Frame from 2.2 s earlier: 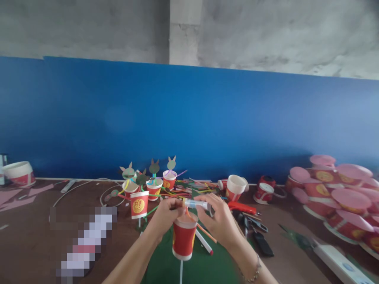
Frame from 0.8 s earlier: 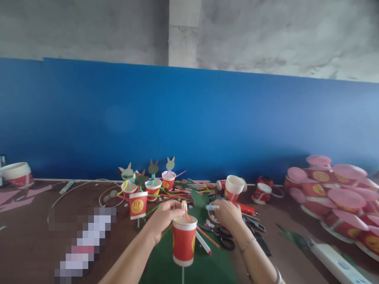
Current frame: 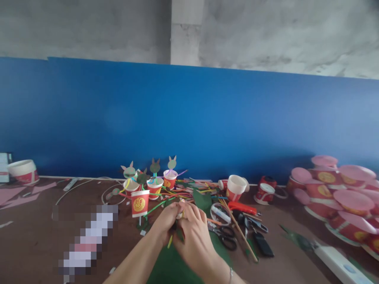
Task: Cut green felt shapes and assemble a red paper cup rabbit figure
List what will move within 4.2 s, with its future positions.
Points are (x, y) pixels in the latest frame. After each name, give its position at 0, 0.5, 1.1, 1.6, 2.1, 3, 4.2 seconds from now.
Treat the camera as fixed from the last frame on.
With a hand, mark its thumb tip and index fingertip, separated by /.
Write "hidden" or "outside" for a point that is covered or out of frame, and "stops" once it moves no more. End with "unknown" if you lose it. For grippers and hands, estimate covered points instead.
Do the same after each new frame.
red paper cup with straws: (179, 234) (196, 235) (189, 239) stops
green felt circle: hidden (188, 205) (191, 202) (193, 200) (196, 196) (195, 194) (191, 201)
left hand: (189, 205)/(190, 208) (188, 206)/(186, 209) (190, 208)/(188, 209) (190, 212)/(190, 210) stops
right hand: (179, 231)/(174, 221) (195, 206)/(197, 213) (202, 195)/(201, 199) (198, 197)/(200, 199) (198, 197)/(202, 196) (197, 198)/(200, 209) (195, 201)/(197, 206)

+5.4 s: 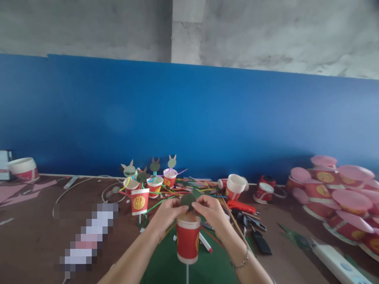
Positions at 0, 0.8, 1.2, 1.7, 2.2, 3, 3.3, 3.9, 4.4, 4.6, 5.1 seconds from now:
red paper cup with straws: (188, 239) (188, 241) (189, 243) (189, 246) (187, 244) (186, 244) (182, 228) (187, 230) (182, 245) (183, 243) (191, 207)
green felt circle: (188, 201) (188, 202) (189, 202) (188, 204) (185, 205) (184, 206) (176, 197) (180, 200) (187, 205) (188, 205) (205, 189)
left hand: (190, 208)/(190, 206) (191, 208)/(190, 210) (191, 207)/(189, 209) (192, 208)/(187, 212) (192, 209)/(191, 211) (189, 203)/(188, 206) (182, 195)/(183, 199) (188, 204)/(187, 199) (193, 209)/(194, 204) (193, 206)/(194, 205) (182, 195)/(180, 219)
right hand: (193, 203)/(195, 207) (191, 207)/(188, 206) (190, 208)/(190, 209) (190, 206)/(192, 212) (191, 208)/(187, 207) (189, 213)/(182, 211) (198, 219)/(195, 213) (199, 197)/(201, 207) (186, 218)/(195, 228) (187, 218)/(189, 225) (200, 194)/(205, 206)

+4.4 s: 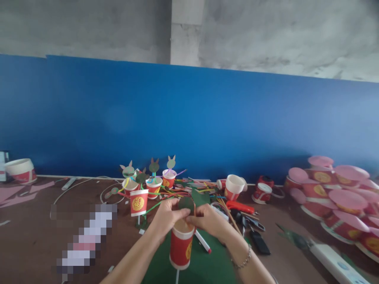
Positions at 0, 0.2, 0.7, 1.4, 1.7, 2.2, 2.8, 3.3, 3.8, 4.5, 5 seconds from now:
red paper cup with straws: (181, 246) (183, 243) (190, 207) (187, 225) (186, 234) (187, 241) (186, 232) (185, 229) (188, 232) (188, 235) (178, 238)
green felt circle: (186, 206) (187, 206) (203, 189) (197, 198) (194, 204) (194, 208) (189, 200) (186, 198) (190, 202) (188, 203) (180, 206)
left hand: (192, 209)/(193, 204) (192, 207)/(193, 206) (181, 196)/(179, 220) (178, 190)/(184, 191) (185, 199)/(187, 204) (186, 208)/(183, 211) (183, 201)/(179, 204) (182, 199)/(178, 202) (185, 203)/(180, 206) (186, 202)/(183, 207) (183, 200)/(181, 202)
right hand: (185, 219)/(194, 228) (186, 219)/(188, 225) (199, 194)/(204, 206) (194, 209)/(199, 218) (192, 216)/(193, 221) unknown

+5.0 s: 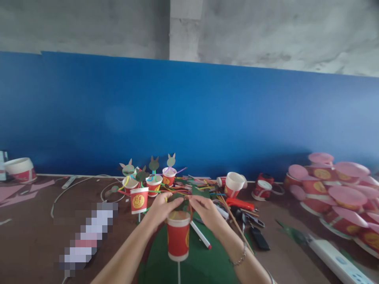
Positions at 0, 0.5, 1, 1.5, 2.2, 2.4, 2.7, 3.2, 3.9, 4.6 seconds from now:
red paper cup with straws: (178, 236) (163, 234) (170, 235) (167, 244) stops
green felt circle: (181, 204) (165, 205) (178, 208) hidden hidden hidden hidden hidden hidden hidden
white tape roll: hidden (218, 210) (218, 210) (218, 210) (215, 210) (214, 210) (213, 210) (210, 216) (213, 211) (210, 203)
left hand: (183, 198)/(181, 200) (165, 204)/(161, 205) (183, 211)/(186, 205) (192, 222)/(189, 213) (190, 213)/(192, 204) (190, 213)/(192, 205) (189, 213)/(191, 205) (187, 220)/(190, 213) (177, 206)/(180, 201) (177, 198)/(179, 191)
right hand: (190, 199)/(184, 201) (194, 226)/(191, 227) (195, 227)/(189, 223) (189, 210)/(188, 215) (221, 206)/(219, 210) (220, 207)/(217, 210) (218, 205)/(215, 209) (212, 213)/(208, 216) (216, 206)/(212, 210) (208, 207)/(208, 206)

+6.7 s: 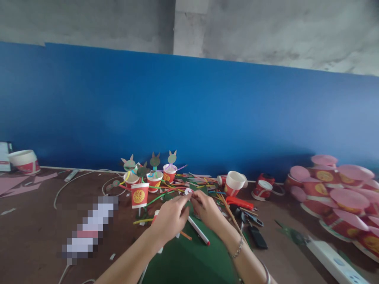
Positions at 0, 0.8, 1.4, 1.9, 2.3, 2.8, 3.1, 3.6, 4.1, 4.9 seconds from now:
white tape roll: (189, 193) (186, 196) (192, 194) (196, 193) (204, 196) (217, 203) stops
small green felt ear piece: hidden hidden hidden hidden (174, 201) (177, 203) (178, 202) (181, 202) stops
left hand: (187, 206)/(194, 193) (184, 203)/(187, 203) (186, 201)/(188, 203) (183, 190)/(184, 196) (178, 188)/(185, 194) (181, 190)/(188, 196) (180, 187)/(185, 187) (179, 187)/(186, 189) (184, 192)/(187, 187) (185, 199)/(184, 205)
right hand: (193, 198)/(192, 202) (193, 204)/(187, 205) (190, 202)/(190, 207) (199, 198)/(198, 204) (202, 197)/(200, 198) (192, 195)/(190, 199) (193, 197)/(193, 203) (186, 204)/(185, 209) (187, 205)/(186, 205) (190, 201)/(190, 203)

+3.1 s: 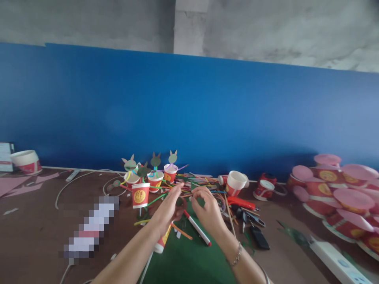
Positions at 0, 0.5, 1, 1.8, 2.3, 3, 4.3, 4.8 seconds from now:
left hand: (181, 187)/(186, 187) (179, 187)/(187, 189) (184, 192)/(188, 187) (185, 199)/(185, 205) (185, 202)/(186, 206) (182, 200)/(184, 203) (184, 203)/(186, 209) (185, 203)/(187, 208)
right hand: (194, 197)/(194, 203) (187, 204)/(186, 209) (188, 205)/(187, 205) (191, 201)/(191, 204) (190, 202)/(191, 206) (191, 201)/(190, 205) (192, 204)/(191, 210) (192, 204)/(190, 209)

